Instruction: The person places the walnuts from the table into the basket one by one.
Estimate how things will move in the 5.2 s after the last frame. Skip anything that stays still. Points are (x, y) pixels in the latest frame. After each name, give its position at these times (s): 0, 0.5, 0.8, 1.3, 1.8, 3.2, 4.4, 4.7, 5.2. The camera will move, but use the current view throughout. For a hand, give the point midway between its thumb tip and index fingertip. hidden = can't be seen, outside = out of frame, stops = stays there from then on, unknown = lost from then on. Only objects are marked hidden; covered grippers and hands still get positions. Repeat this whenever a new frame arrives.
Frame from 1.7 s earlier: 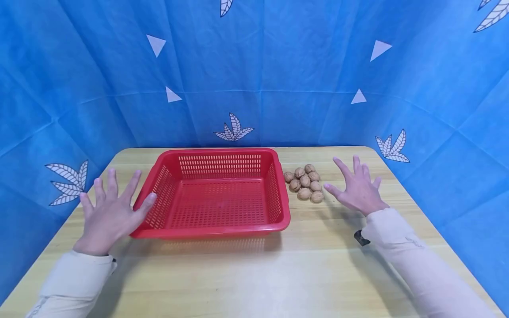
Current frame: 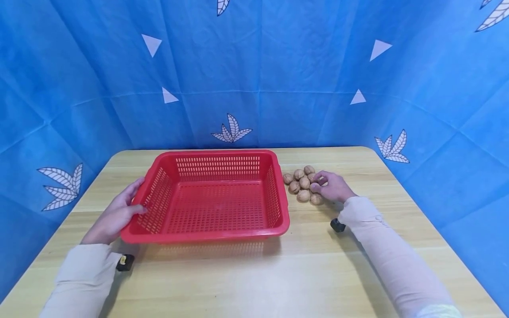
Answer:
brown walnut: (315, 187) (315, 188) (316, 186) (318, 177) (315, 166) (269, 157) (239, 183) (240, 192) (238, 195)
right hand: (309, 185) (308, 186) (311, 184) (313, 174) (310, 163) (263, 156) (233, 185) (233, 195) (230, 197)

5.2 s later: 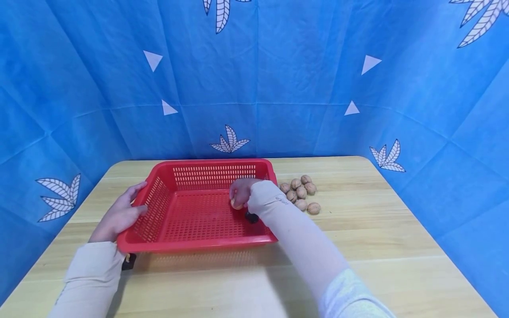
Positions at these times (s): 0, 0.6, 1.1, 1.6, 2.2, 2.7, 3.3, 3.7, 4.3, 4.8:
brown walnut: (310, 189) (310, 189) (310, 189) (310, 189) (310, 189) (311, 188) (311, 188) (312, 187) (308, 178) (298, 168)
right hand: (228, 205) (228, 205) (228, 186) (252, 159) (305, 169) (304, 185) (303, 188) (307, 187) (305, 177) (294, 168)

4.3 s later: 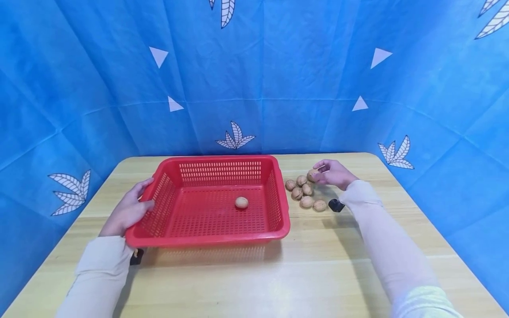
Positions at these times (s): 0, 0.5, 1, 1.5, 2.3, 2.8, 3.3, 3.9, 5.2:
brown walnut: (314, 175) (304, 166) (290, 161) (272, 160) (251, 165) (243, 174) (243, 181) (249, 193) (255, 194)
right hand: (310, 174) (300, 165) (287, 160) (267, 159) (245, 166) (238, 173) (239, 183) (246, 194) (247, 193)

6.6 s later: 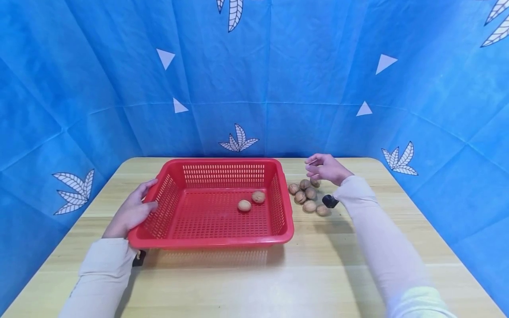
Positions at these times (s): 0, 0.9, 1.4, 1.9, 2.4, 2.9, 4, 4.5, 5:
brown walnut: (316, 182) (315, 181) (315, 180) (310, 171) (305, 162) (298, 155) (273, 157) (260, 162) (247, 169)
right hand: (304, 166) (310, 178) (310, 179) (306, 170) (300, 160) (294, 154) (267, 155) (252, 160) (240, 168)

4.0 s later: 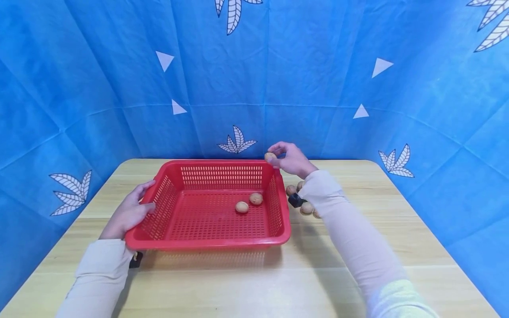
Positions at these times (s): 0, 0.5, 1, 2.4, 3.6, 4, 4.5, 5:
brown walnut: (270, 158) (257, 163) (245, 170) (241, 194) (244, 199) stops
right hand: (265, 156) (250, 161) (237, 169) (233, 197) (234, 180) (246, 164) (281, 161) (303, 172)

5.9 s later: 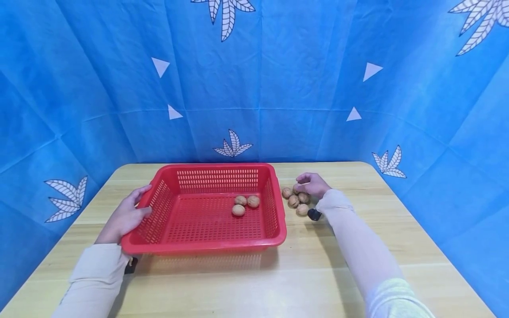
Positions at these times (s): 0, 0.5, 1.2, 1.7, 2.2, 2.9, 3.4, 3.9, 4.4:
brown walnut: (297, 188) (299, 186) (299, 173) (293, 167) (282, 165) (259, 166) (242, 172) (230, 180) (225, 188)
right hand: (293, 185) (293, 183) (294, 170) (288, 163) (277, 160) (253, 163) (235, 169) (223, 177) (218, 187)

